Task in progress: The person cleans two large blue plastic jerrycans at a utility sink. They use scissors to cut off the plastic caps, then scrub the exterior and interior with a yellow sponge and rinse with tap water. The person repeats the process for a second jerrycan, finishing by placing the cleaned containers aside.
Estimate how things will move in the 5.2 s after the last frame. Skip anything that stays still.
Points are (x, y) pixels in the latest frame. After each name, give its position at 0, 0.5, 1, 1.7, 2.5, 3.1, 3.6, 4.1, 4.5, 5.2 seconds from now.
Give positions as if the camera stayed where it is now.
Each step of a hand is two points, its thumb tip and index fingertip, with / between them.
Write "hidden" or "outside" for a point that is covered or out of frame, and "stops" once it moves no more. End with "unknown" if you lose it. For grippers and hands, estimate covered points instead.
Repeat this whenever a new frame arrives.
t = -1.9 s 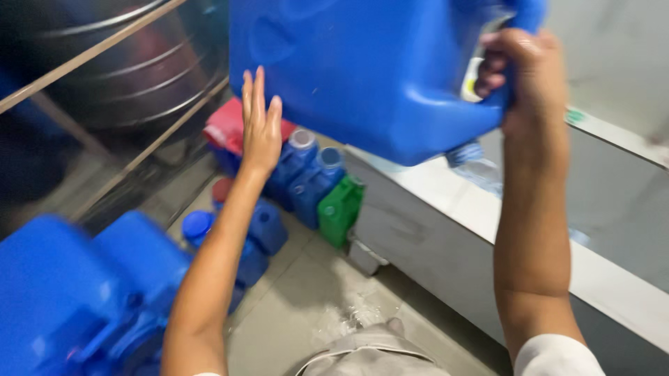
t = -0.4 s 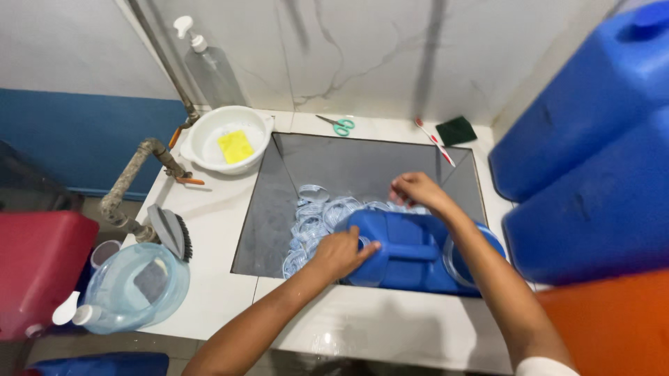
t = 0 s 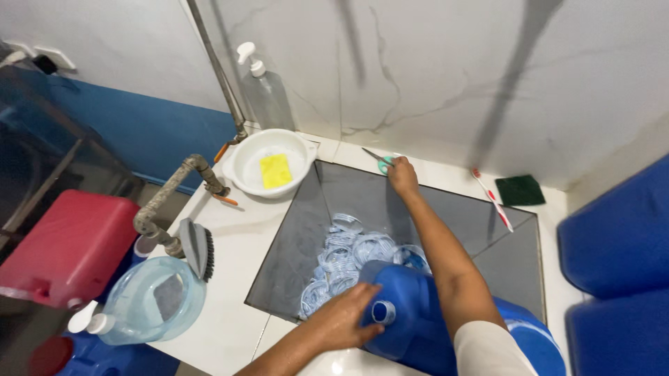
blue plastic jerrycan: (434, 319) (446, 327) (446, 327) (446, 327) (446, 327) (446, 327) (446, 327) (446, 327) (386, 300) (339, 295)
green-handled scissors: (382, 161) (392, 173) (376, 284) (303, 294) (291, 248) (347, 242) (386, 209) (525, 288) (459, 305) (349, 285)
small blue screw cap: (383, 311) (388, 304) (339, 261) (303, 247) (291, 247) (316, 257) (316, 268) (264, 257) (229, 251) (229, 251)
large round blue lid: (531, 350) (531, 350) (531, 350) (531, 350) (531, 350) (531, 350) (531, 350) (531, 350) (432, 317) (360, 303)
short plastic seal strip: hidden hidden (343, 249) (317, 237) (308, 242) (338, 243) (362, 234) hidden hidden hidden
long plastic seal strip: (528, 328) (528, 328) (528, 328) (528, 328) (528, 328) (528, 328) (528, 328) (528, 328) (401, 304) (341, 330)
left hand: (380, 329)/(381, 297) (378, 327)/(391, 296) (350, 256)/(351, 243) (321, 246)/(326, 237) (318, 247)/(321, 236) (334, 258)/(326, 244) (322, 246)/(334, 251) (262, 231)/(253, 230) (359, 262)/(359, 251) (340, 272)/(344, 261)
right hand: (389, 167)/(392, 163) (401, 184)/(405, 185) (380, 273)/(375, 295) (319, 284)/(316, 305) (315, 252)/(322, 242) (346, 239)/(355, 233) (384, 216)/(393, 214) (515, 279)/(531, 288) (458, 291)/(468, 293) (342, 273)/(358, 262)

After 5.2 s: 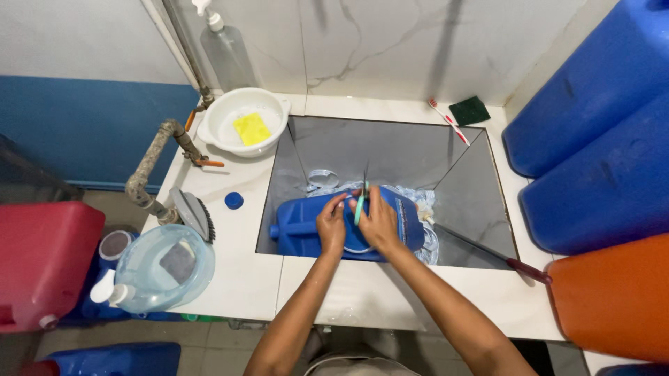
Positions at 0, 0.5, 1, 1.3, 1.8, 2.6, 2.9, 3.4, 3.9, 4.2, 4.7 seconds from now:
green-handled scissors: (362, 198) (379, 147) (339, 177) (389, 140) (395, 218) (380, 160) (382, 207) (375, 162) (326, 160) (338, 139) (452, 143)
large round blue lid: (366, 225) (370, 223) (363, 223) (371, 224) (367, 221) (328, 182) (366, 188) (357, 186) (328, 179) (326, 160) (299, 126)
long plastic seal strip: (355, 250) (386, 217) (386, 226) (389, 221) (365, 193) (306, 161) (354, 160) (351, 162) (325, 153) (324, 151) (375, 167)
left hand: (342, 205)/(343, 195) (387, 228)/(373, 195) (365, 232)/(343, 237) (387, 233)/(377, 199) (358, 207)/(347, 191) (321, 174)/(314, 162) (354, 175)/(352, 161) (358, 175)/(356, 159) (335, 167)/(334, 152) (333, 163)/(331, 149) (300, 152)/(290, 135)
right hand: (350, 196)/(360, 187) (382, 144)/(366, 151) (336, 173)/(332, 187) (390, 136)/(371, 146) (389, 215)/(388, 195) (365, 169)/(368, 174) (388, 202)/(383, 226) (374, 175)/(380, 159) (342, 165)/(342, 150) (345, 147)/(350, 136) (448, 145)/(453, 146)

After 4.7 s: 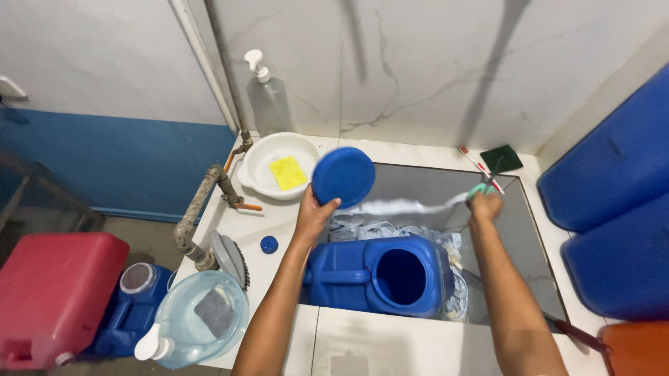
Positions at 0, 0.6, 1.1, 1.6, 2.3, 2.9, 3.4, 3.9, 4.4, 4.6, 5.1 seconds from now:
green-handled scissors: (484, 187) (304, 214) (278, 230) stops
large round blue lid: (343, 178) (334, 205) (329, 223) (345, 192) (381, 201) (396, 205) (373, 183) (390, 204) (330, 211) (274, 236) (255, 227)
yellow sponge: (287, 172) (287, 172) (281, 176) (349, 181) (383, 177) (390, 169) (387, 186) (360, 187) (292, 159) (278, 160) (336, 158)
left hand: (337, 200)/(327, 181) (333, 206)/(335, 201) (325, 207)/(334, 205) (322, 181)/(345, 178) (351, 174)/(385, 180) (354, 173)/(401, 178) (358, 168)/(379, 171) (353, 190)/(374, 191) (328, 218)/(329, 219) (300, 239)/(297, 235) (348, 280)/(345, 260)
right hand: (478, 187)/(484, 189) (311, 215)/(307, 205) (268, 177)/(269, 165) (340, 184)/(341, 166) (381, 182)/(387, 180) (388, 174)/(387, 174) (387, 184)/(390, 175) (371, 192)/(373, 179) (298, 163)/(298, 160) (277, 170)/(279, 157) (338, 150)/(330, 151)

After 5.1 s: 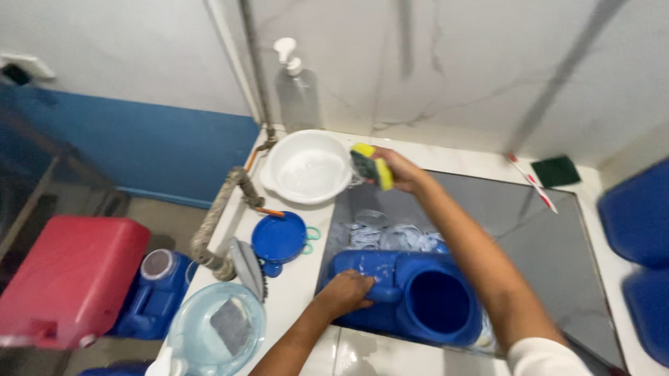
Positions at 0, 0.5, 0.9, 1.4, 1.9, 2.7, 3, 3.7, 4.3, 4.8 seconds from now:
blue plastic jerrycan: (406, 296) (458, 264) (446, 256) (436, 252) (438, 253) (429, 247) (438, 241) (397, 242) (387, 247) (389, 248)
yellow sponge: (372, 166) (498, 206) (489, 182) (477, 206) (467, 213) (478, 222) (448, 236) (376, 269) (434, 236) (451, 242)
left hand: (377, 305)/(375, 281) (464, 263)/(451, 250) (448, 246)/(426, 239) (442, 234)/(424, 237) (444, 240)/(422, 239) (432, 229)/(410, 226) (433, 232)/(414, 217) (361, 219)/(347, 223) (352, 223)/(342, 229) (351, 224)/(339, 232)
right hand: (375, 157)/(365, 156) (487, 224)/(483, 216) (493, 188)/(489, 181) (473, 209)/(474, 205) (479, 219)/(478, 212) (466, 237)/(479, 216) (425, 257)/(426, 246) (387, 275)/(383, 270) (424, 249)/(430, 233) (438, 240)/(437, 233)

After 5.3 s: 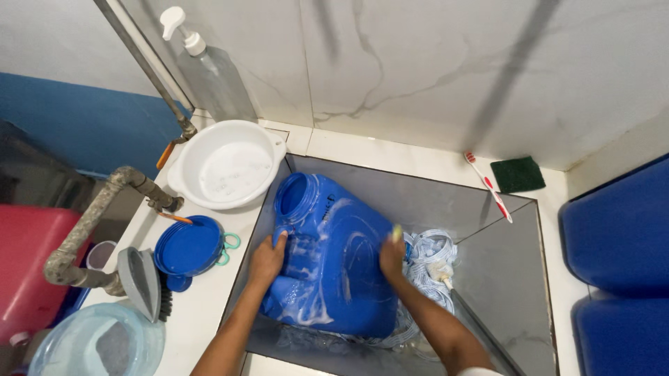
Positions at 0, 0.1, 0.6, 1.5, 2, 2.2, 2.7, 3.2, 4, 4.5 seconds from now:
blue plastic jerrycan: (332, 259) (335, 263) (366, 262) (372, 275) (376, 284) (371, 294) (367, 265) (373, 262) (398, 292) (381, 324)
yellow sponge: (396, 234) (384, 272) (419, 201) (392, 187) (417, 217) (409, 214) (408, 247) (407, 244) (479, 267) (434, 302)
left hand: (283, 234)/(276, 243) (287, 234)/(280, 242) (333, 249)/(326, 252) (368, 234)/(359, 217) (385, 248)/(374, 234) (379, 267)/(371, 245) (341, 215)/(333, 209) (354, 211)/(341, 201) (398, 300)/(379, 275) (391, 350)/(380, 328)
right hand: (382, 230)/(383, 229) (371, 264)/(376, 257) (423, 202)/(414, 201) (402, 205)/(405, 199) (417, 218)/(417, 213) (426, 213)/(412, 208) (398, 256)/(412, 243) (400, 257)/(416, 241) (465, 283)/(475, 258) (434, 316)/(439, 318)

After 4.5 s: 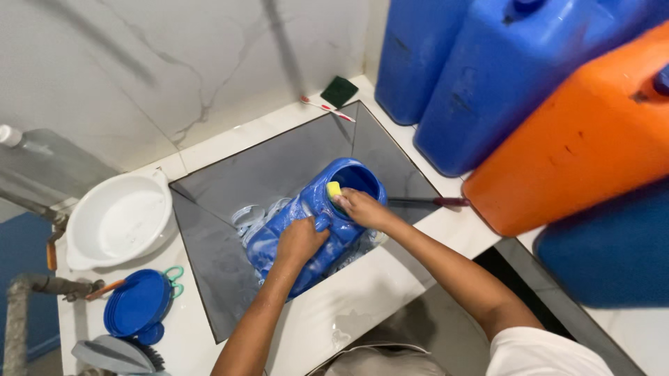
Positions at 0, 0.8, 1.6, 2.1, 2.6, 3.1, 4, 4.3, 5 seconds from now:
blue plastic jerrycan: (311, 227) (291, 249) (296, 235) (296, 231) (293, 233) (295, 239) (304, 218) (285, 216) (288, 225)
yellow sponge: (334, 192) hidden hidden hidden hidden (344, 251) (308, 178) (304, 115) (298, 168)
left hand: (327, 235)/(314, 231) (311, 285)/(303, 281) (317, 302)/(306, 295) (320, 304)/(307, 298) (320, 298)/(308, 294) (314, 271)/(302, 272) (307, 214)/(296, 212) (284, 224)/(274, 216) (289, 229)/(273, 226)
right hand: (340, 199)/(346, 200) (315, 221)/(306, 224) (286, 251)/(280, 257) (291, 248)/(287, 251) (298, 238)/(295, 240) (338, 249)/(338, 249) (296, 168)/(297, 170) (311, 136)/(304, 122) (312, 179)/(299, 171)

